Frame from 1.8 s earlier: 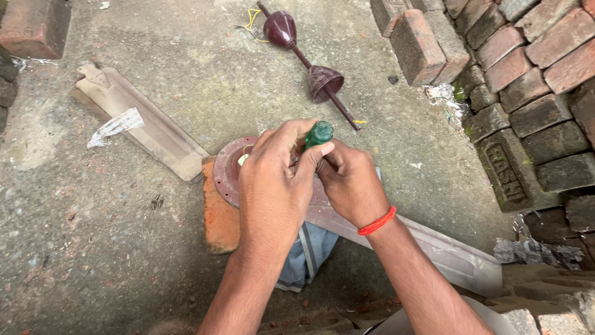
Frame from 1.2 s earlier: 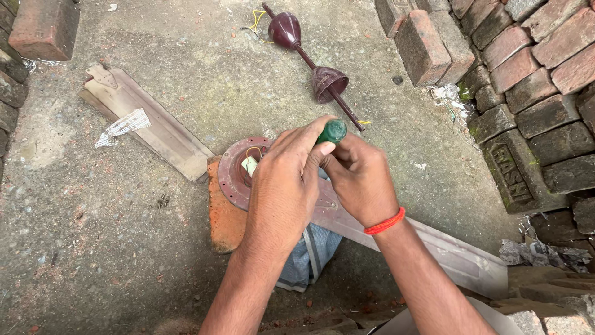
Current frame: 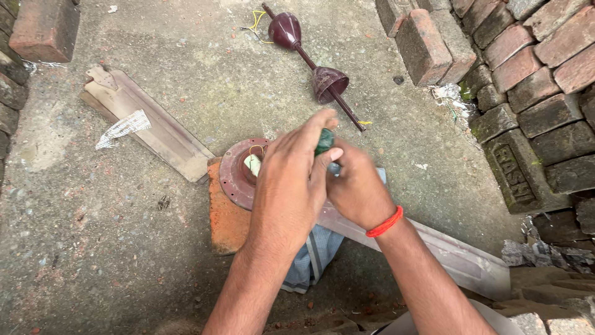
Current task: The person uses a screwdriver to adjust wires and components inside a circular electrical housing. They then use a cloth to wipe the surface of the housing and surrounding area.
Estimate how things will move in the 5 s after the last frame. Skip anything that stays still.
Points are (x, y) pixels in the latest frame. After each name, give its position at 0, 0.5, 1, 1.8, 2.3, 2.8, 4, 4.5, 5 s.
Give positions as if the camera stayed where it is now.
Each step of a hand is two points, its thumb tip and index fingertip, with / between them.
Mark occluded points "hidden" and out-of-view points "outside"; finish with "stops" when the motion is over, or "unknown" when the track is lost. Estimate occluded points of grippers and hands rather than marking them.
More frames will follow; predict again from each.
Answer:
green-handled screwdriver: (323, 145) (319, 138) (315, 144) (329, 146) (327, 137) (324, 134) stops
left hand: (332, 154)/(327, 108) (328, 149)/(328, 111) (326, 156)/(320, 109) (293, 181)/(272, 138) (264, 214)/(272, 165) (248, 212)/(271, 160) (252, 209)/(271, 162) stops
right hand: (311, 167)/(309, 150) (310, 162)/(306, 147) (312, 161)/(312, 144) (311, 153)/(330, 114) (308, 139)/(318, 123) (312, 134)/(321, 92) (308, 133)/(315, 99) (309, 133)/(313, 101) (316, 146)/(305, 112)

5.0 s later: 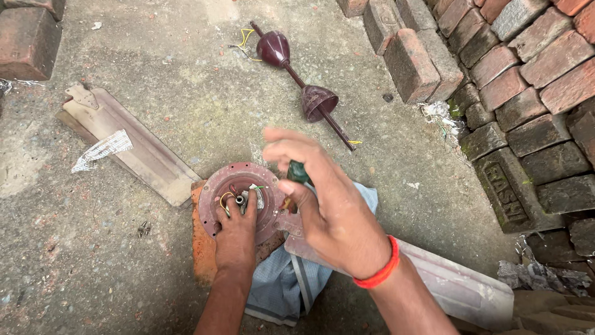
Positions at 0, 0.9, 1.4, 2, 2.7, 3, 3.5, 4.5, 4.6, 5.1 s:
green-handled screwdriver: (296, 178) (295, 175) (303, 171) (303, 172) (314, 168) (311, 171) (310, 173) (312, 179) (311, 179) (302, 173)
left hand: (232, 240)/(251, 189) (240, 246)/(251, 190) (239, 241)/(251, 188) (238, 245)/(251, 189) (236, 246)/(250, 189) (238, 243)/(249, 189) (235, 242)/(249, 190) (243, 244)/(249, 190) (243, 241)/(249, 189) (245, 233)/(249, 186)
right hand: (293, 189)/(278, 156) (295, 185)/(279, 147) (304, 172)/(297, 137) (289, 182)/(293, 136) (313, 163)/(315, 121) (309, 164)/(312, 124) (307, 169)/(311, 134) (313, 177)/(308, 156) (313, 179)/(307, 156) (294, 170)/(295, 144)

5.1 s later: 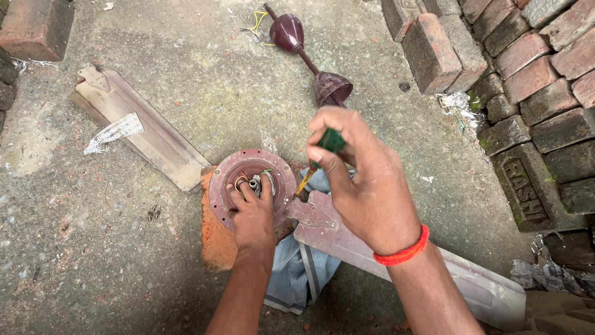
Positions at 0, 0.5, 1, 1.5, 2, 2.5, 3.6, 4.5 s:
right hand: (311, 154)/(314, 125) (318, 149)/(315, 120) (311, 155)/(313, 131) (292, 169)/(288, 141) (325, 141)/(336, 131) (321, 142)/(332, 124) (315, 146)/(322, 119) (310, 102)/(280, 144)

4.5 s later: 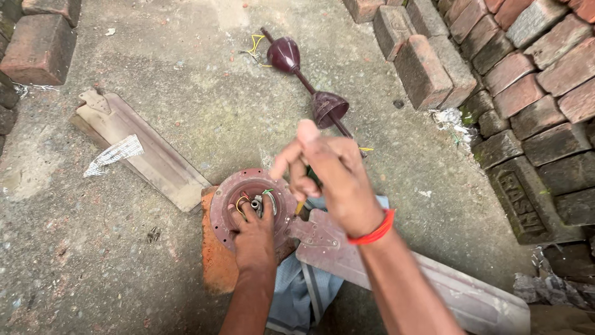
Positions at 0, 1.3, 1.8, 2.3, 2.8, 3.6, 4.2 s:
green-handled screwdriver: (310, 181) hidden (315, 207) (314, 200) (313, 194) (319, 189) (324, 193)
left hand: (253, 241)/(263, 194) (257, 244)/(266, 195) (242, 247)/(264, 196) (255, 245)/(265, 194) (255, 244)/(265, 194) (252, 250)/(264, 196) (254, 242)/(265, 196)
right hand: (307, 132)/(278, 171) (335, 134)/(316, 141) (295, 161)/(305, 210) (305, 126)/(304, 184) (306, 120)/(307, 178) (321, 120)/(320, 181) (346, 117)/(324, 174)

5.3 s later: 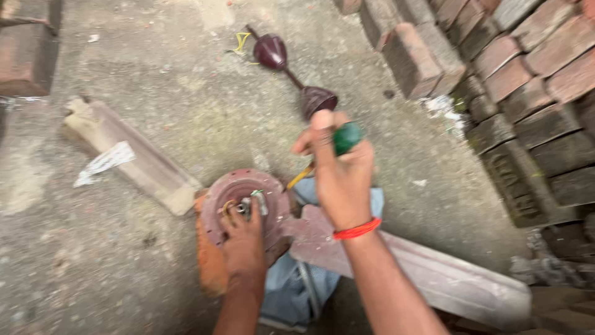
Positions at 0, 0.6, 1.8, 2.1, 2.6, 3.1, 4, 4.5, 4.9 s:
green-handled screwdriver: (327, 154) (334, 148) (298, 195) (298, 193) (300, 195) (299, 189) stops
round maroon fan motor housing with attached blade: (245, 210) (245, 210) (245, 210) (245, 210) (245, 212) (244, 211) (233, 214) (240, 211) (240, 210)
left hand: (254, 239)/(254, 193) (240, 253)/(247, 195) (236, 252)/(248, 197) (236, 249)/(247, 197) (238, 243)/(251, 196) (243, 244)/(256, 196) (175, 206)/(170, 204) (185, 204)/(179, 210) (189, 205)/(185, 209)
right hand: (322, 117)/(308, 144) (339, 108)/(330, 136) (298, 223)/(286, 206) (304, 226)/(291, 209) (306, 219)/(291, 206) (275, 210)/(265, 199) (232, 217)/(229, 198) (242, 222)/(228, 204) (238, 225)/(230, 209)

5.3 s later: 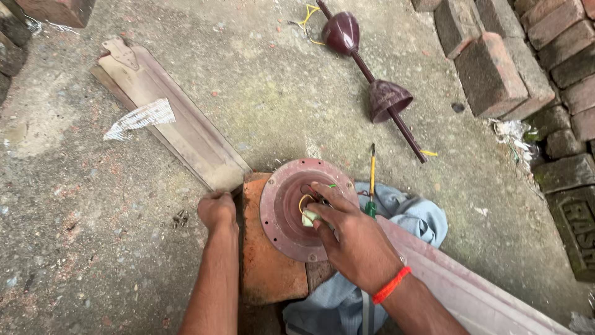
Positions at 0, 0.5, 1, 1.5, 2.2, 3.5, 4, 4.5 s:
round maroon fan motor housing with attached blade: (310, 209) (311, 212) (310, 212) (307, 211) (308, 208) (327, 204) (328, 207) (323, 219)
dusty beige fan blade: (175, 117) (172, 121) (172, 119) (170, 119) (171, 109) (175, 102) (154, 68) (202, 99)
left hand: (230, 196)/(225, 192) (221, 211)/(214, 196) (220, 195)/(201, 189) (226, 199)/(207, 183) (218, 190)/(247, 158) (216, 181)/(240, 150) (165, 105)/(165, 69) (193, 134)/(227, 98)
right hand: (317, 224)/(308, 206) (321, 231)/(307, 211) (321, 231)/(307, 210) (318, 228)/(308, 211) (316, 226)/(305, 212) (324, 222)/(312, 208) (335, 225)/(318, 194) (389, 224)/(382, 207)

